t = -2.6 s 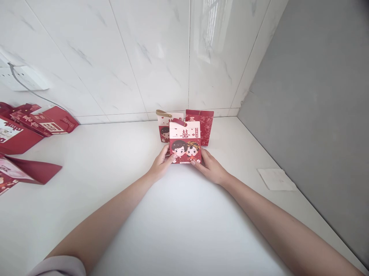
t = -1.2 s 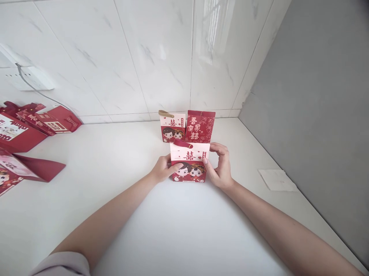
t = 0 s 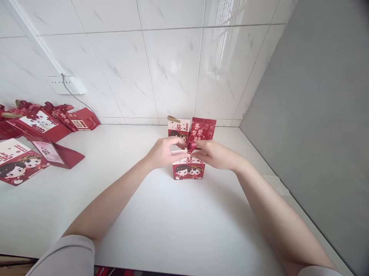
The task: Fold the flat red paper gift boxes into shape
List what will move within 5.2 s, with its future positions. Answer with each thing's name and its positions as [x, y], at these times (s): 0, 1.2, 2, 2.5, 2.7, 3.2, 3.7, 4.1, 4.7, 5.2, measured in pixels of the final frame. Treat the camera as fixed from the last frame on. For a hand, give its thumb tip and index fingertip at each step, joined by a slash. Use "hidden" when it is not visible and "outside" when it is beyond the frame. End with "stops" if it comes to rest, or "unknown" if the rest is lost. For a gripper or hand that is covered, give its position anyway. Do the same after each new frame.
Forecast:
red and white cartoon couple gift box with red ribbon: [189, 163] [182, 170] stops
left hand: [188, 155]/[186, 148] [180, 156]/[178, 160] [179, 157]/[183, 158] [179, 157]/[179, 160] [179, 157]/[179, 161] [179, 158]/[177, 161] [182, 156]/[183, 157] [178, 154]/[172, 158] [180, 155]/[179, 159] [181, 157]/[176, 159]
right hand: [196, 154]/[196, 158] [190, 156]/[188, 157] [190, 157]/[187, 157] [190, 157]/[187, 156] [190, 158]/[186, 156] [192, 160]/[188, 158] [188, 154]/[187, 152] [188, 151]/[184, 154] [187, 156]/[185, 157] [184, 154]/[191, 159]

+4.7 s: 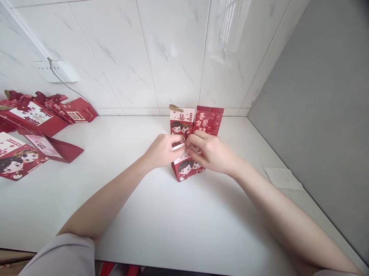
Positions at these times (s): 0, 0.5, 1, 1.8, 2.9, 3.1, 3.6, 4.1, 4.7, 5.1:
left hand: [184, 148]/[182, 152] [185, 150]/[180, 153] [185, 149]/[176, 153] [188, 152]/[181, 156] [188, 149]/[185, 156] [188, 149]/[183, 157] [189, 150]/[185, 157] [188, 150]/[176, 158] [186, 152]/[170, 153] [184, 153]/[169, 155]
right hand: [192, 149]/[189, 150] [189, 147]/[197, 152] [193, 146]/[198, 152] [202, 142]/[202, 142] [202, 151]/[198, 154] [201, 151]/[199, 154] [199, 150]/[200, 155] [195, 150]/[196, 155] [194, 151]/[198, 153] [194, 150]/[200, 153]

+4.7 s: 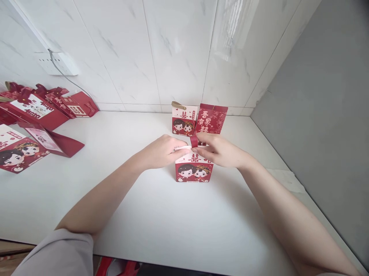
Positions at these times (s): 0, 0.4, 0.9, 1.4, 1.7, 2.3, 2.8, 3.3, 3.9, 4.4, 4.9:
left hand: [188, 151]/[172, 151] [186, 151]/[171, 153] [189, 152]/[189, 156] [189, 150]/[178, 158] [189, 146]/[190, 139] [203, 166]/[225, 147] [210, 184]/[238, 174] [217, 199]/[247, 195] [205, 175]/[222, 177] [188, 159]/[191, 147] [190, 155]/[185, 158]
right hand: [197, 149]/[201, 152] [196, 149]/[202, 152] [201, 152]/[195, 154] [201, 152]/[197, 154] [196, 146]/[196, 140] [202, 164]/[190, 127] [205, 181]/[193, 128] [199, 195]/[195, 163] [201, 179]/[199, 162] [198, 152]/[194, 156] [197, 153]/[193, 155]

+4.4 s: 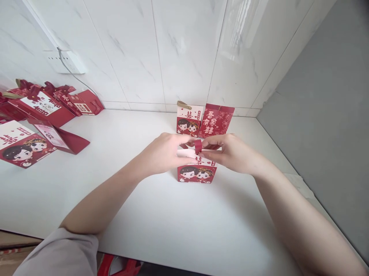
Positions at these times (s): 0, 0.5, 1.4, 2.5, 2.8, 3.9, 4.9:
red and white cartoon couple gift box with red ribbon: [197, 166] [196, 167] [196, 167] [196, 167] [196, 167] [193, 166] [193, 160]
left hand: [194, 160]/[197, 147] [196, 155]/[191, 158] [196, 158]/[192, 161] [200, 156]/[198, 155] [194, 153]/[195, 159] [190, 153]/[193, 153] [194, 138]/[189, 142]
right hand: [204, 153]/[200, 157] [203, 154]/[199, 155] [206, 155]/[201, 158] [209, 155]/[207, 154] [205, 153]/[206, 155] [205, 154]/[202, 157] [197, 145]/[205, 149]

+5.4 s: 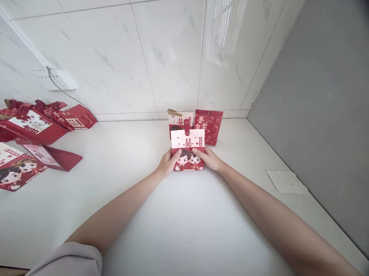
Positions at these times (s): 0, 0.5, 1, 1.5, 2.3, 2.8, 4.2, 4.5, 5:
red and white cartoon couple gift box with red ribbon: [188, 150] [188, 150] [187, 148] [187, 147] [176, 141] [178, 140] [172, 140] [166, 140] [173, 145]
left hand: [180, 150]/[182, 147] [175, 147]/[183, 145] [175, 147]/[183, 145] [176, 147]/[182, 146] [165, 142]/[172, 141] [164, 141]/[171, 138] [158, 142]/[177, 138] [159, 142]/[166, 138] [156, 140]/[170, 139]
right hand: [192, 151]/[188, 143] [193, 154]/[188, 146] [193, 151]/[189, 145] [192, 149]/[188, 145] [192, 157]/[194, 133] [193, 155]/[192, 140] [189, 157]/[193, 135] [193, 152]/[194, 134] [191, 156]/[190, 139]

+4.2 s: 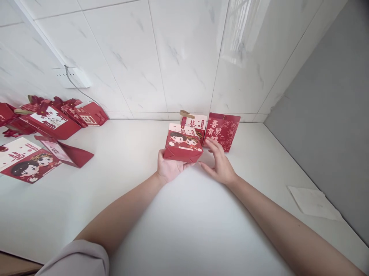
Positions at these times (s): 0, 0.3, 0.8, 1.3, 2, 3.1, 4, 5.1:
red and white cartoon couple gift box with red ribbon: [183, 144] [177, 143] [184, 149] [195, 151] [189, 153] [200, 155] [203, 157] [197, 150]
left hand: [169, 145]/[188, 142] [169, 145]/[177, 140] [167, 142]/[181, 142] [181, 148]/[186, 144] [182, 154]/[190, 143] [200, 165]/[195, 155] [198, 164]/[197, 150] [185, 145]/[185, 144]
right hand: [201, 163]/[207, 141] [205, 158]/[207, 139] [203, 163]/[203, 144] [199, 178]/[207, 146] [196, 173]/[198, 148] [199, 158]/[196, 140] [216, 145]/[222, 130] [204, 161]/[208, 145]

